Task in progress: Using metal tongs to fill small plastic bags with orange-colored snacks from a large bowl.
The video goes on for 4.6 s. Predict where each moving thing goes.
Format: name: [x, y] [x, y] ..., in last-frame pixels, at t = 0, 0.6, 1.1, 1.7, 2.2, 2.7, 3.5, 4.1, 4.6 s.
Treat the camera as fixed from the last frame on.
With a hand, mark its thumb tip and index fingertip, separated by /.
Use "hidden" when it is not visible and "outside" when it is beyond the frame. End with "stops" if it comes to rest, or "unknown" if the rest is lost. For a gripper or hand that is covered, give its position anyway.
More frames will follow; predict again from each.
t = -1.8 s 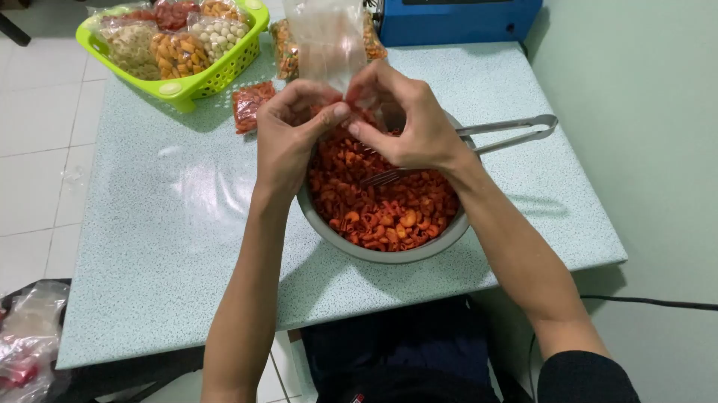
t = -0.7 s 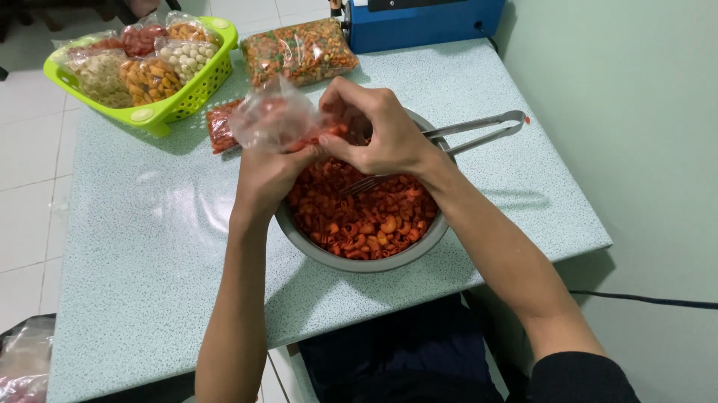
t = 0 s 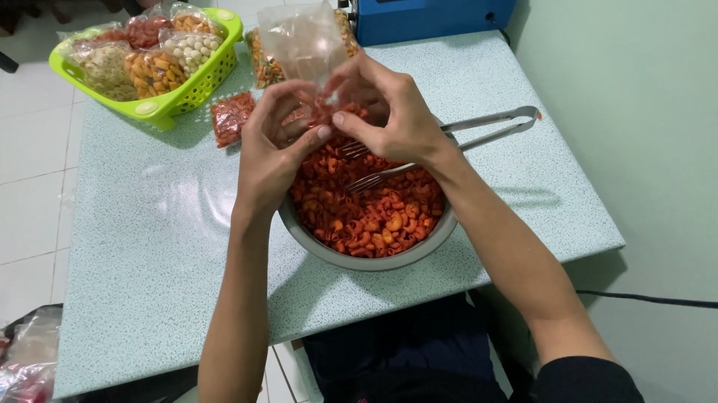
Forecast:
small clear plastic bag: [312, 73] [320, 87] [323, 90] [320, 79] [306, 76] [306, 85] [294, 93] [322, 89] [318, 90]
left hand: [335, 130]/[313, 92] [308, 111]/[318, 98] [303, 109]/[315, 103] [315, 117]/[309, 100] [321, 114]/[313, 97] [327, 114]/[321, 110] [331, 114]/[308, 104] [315, 108]/[309, 104] [301, 102]/[304, 97]
right hand: [333, 122]/[330, 90] [334, 108]/[335, 111] [344, 122]/[328, 97] [343, 86]/[342, 96] [332, 112]/[330, 103] [334, 105]/[329, 101] [343, 120]/[321, 86] [337, 123]/[320, 86] [333, 112]/[330, 106]

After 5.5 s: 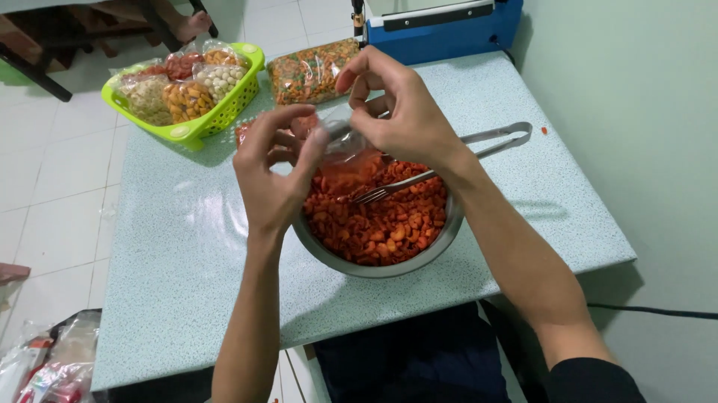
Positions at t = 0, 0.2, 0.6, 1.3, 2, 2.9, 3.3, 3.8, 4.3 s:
small clear plastic bag: [343, 151] [350, 159] [344, 155] [354, 178] [308, 143] [317, 140] [328, 148] stops
metal tongs: [462, 151] [462, 151] [462, 151] [462, 151] [438, 165] [458, 174] [455, 160] [446, 98] [432, 96]
left hand: [322, 132]/[314, 112] [331, 135]/[333, 132] [311, 148]/[318, 120] [348, 153]/[355, 161] [313, 133]/[324, 129] [314, 126]/[335, 128] [334, 147]/[333, 140] [348, 157]/[342, 147] [342, 155]/[342, 140]
right hand: [353, 115]/[343, 93] [342, 119]/[341, 92] [364, 127]/[340, 108] [366, 153]/[347, 145] [438, 188]/[428, 155] [460, 188]/[458, 168] [478, 166]/[468, 156] [461, 110]/[460, 87] [448, 117]/[446, 77]

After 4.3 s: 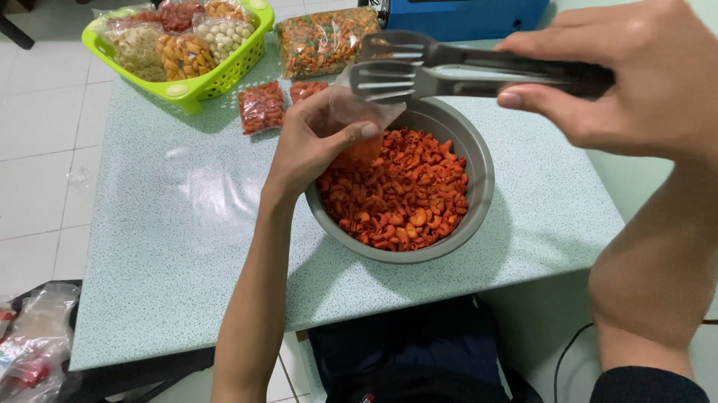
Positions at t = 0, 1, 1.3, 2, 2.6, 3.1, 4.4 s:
small clear plastic bag: [361, 123] [357, 120] [352, 113] [365, 122] [359, 123] [358, 118] [352, 109]
metal tongs: [482, 72] [459, 158] [460, 154] [511, 63] [474, 83] [488, 143] [465, 154]
left hand: [373, 129]/[370, 114] [365, 115]/[369, 111] [353, 110]/[363, 104] [379, 131]/[375, 121] [374, 129]/[363, 127] [361, 117]/[367, 110] [346, 98]/[361, 94]
right hand: [498, 97]/[500, 53] [476, 165]/[464, 149] [474, 158]/[465, 148] [534, 81]/[527, 42] [499, 104]/[489, 61] [513, 157]/[510, 128] [488, 163]/[474, 150]

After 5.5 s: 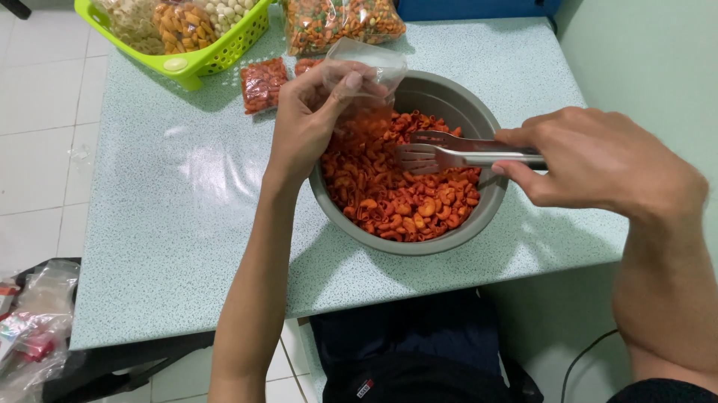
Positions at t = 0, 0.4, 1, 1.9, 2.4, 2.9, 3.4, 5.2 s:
metal tongs: [480, 154] [484, 147] [561, 67] [567, 106] [514, 176] [487, 166] [482, 154] [548, 19]
left hand: [360, 79]/[374, 76] [361, 79]/[375, 76] [362, 82]/[374, 77] [368, 92]/[374, 67] [345, 72]/[364, 65] [345, 72]/[362, 67] [348, 75]/[362, 61] [365, 90]/[368, 64]
right hand: [501, 165]/[495, 154] [505, 151]/[490, 142] [579, 81]/[571, 56] [583, 129]/[576, 86] [526, 196]/[512, 151] [499, 181]/[475, 149] [502, 168]/[478, 141] [551, 46]/outside

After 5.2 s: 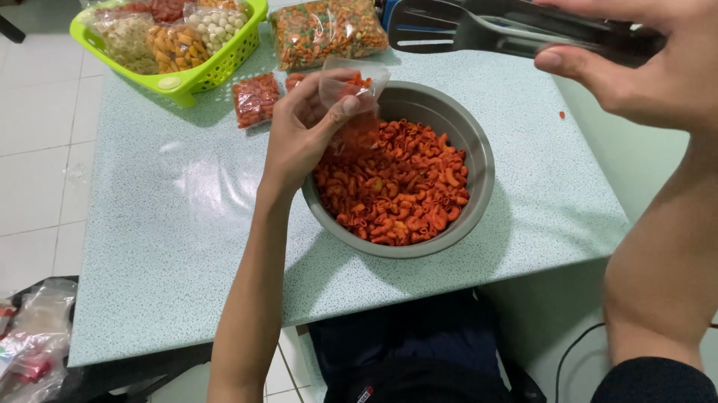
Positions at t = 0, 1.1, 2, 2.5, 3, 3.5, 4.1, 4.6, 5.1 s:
small clear plastic bag: [353, 105] [349, 107] [352, 110] [352, 115] [358, 120] [356, 122] [363, 118] [360, 120] [357, 123]
metal tongs: [522, 31] [492, 162] [473, 164] [503, 123] [468, 67] [444, 68] [495, 55] [503, 54] [478, 84]
left hand: [354, 102]/[357, 78] [339, 97]/[348, 94] [355, 101]/[362, 98] [359, 103]/[357, 94] [366, 112]/[372, 99] [369, 119]/[367, 97] [363, 114]/[367, 85] [361, 109]/[364, 85] [353, 101]/[363, 79]
right hand: [526, 56]/outside [509, 176]/[502, 145] [490, 171]/[479, 156] [529, 145]/[506, 113] [495, 88]/[484, 52] [477, 90]/[467, 46] [515, 74]/[514, 42] [523, 79]/[521, 35] [499, 97]/[500, 52]

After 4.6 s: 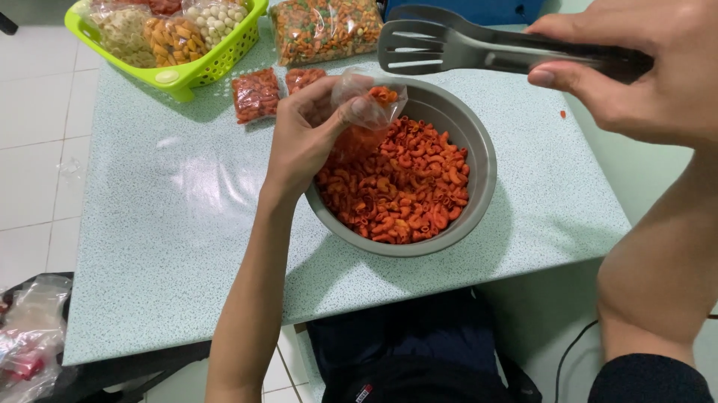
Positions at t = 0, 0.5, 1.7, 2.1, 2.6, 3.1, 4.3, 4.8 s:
metal tongs: [510, 52] [484, 82] [449, 159] [499, 122] [487, 78] [501, 55] [423, 54] [506, 37]
left hand: [365, 106]/[369, 81] [357, 97]/[368, 75] [366, 109]/[364, 105] [356, 98]/[370, 93] [373, 112]/[378, 103] [372, 114]/[371, 86] [353, 101]/[367, 84] [377, 129]/[391, 111]
right hand: [530, 77]/[528, 32] [505, 95]/[506, 49] [476, 166]/[458, 146] [525, 141]/[510, 115] [508, 101]/[505, 65] [521, 82]/[518, 39] [380, 85]/[394, 94] [475, 43]/[481, 63]

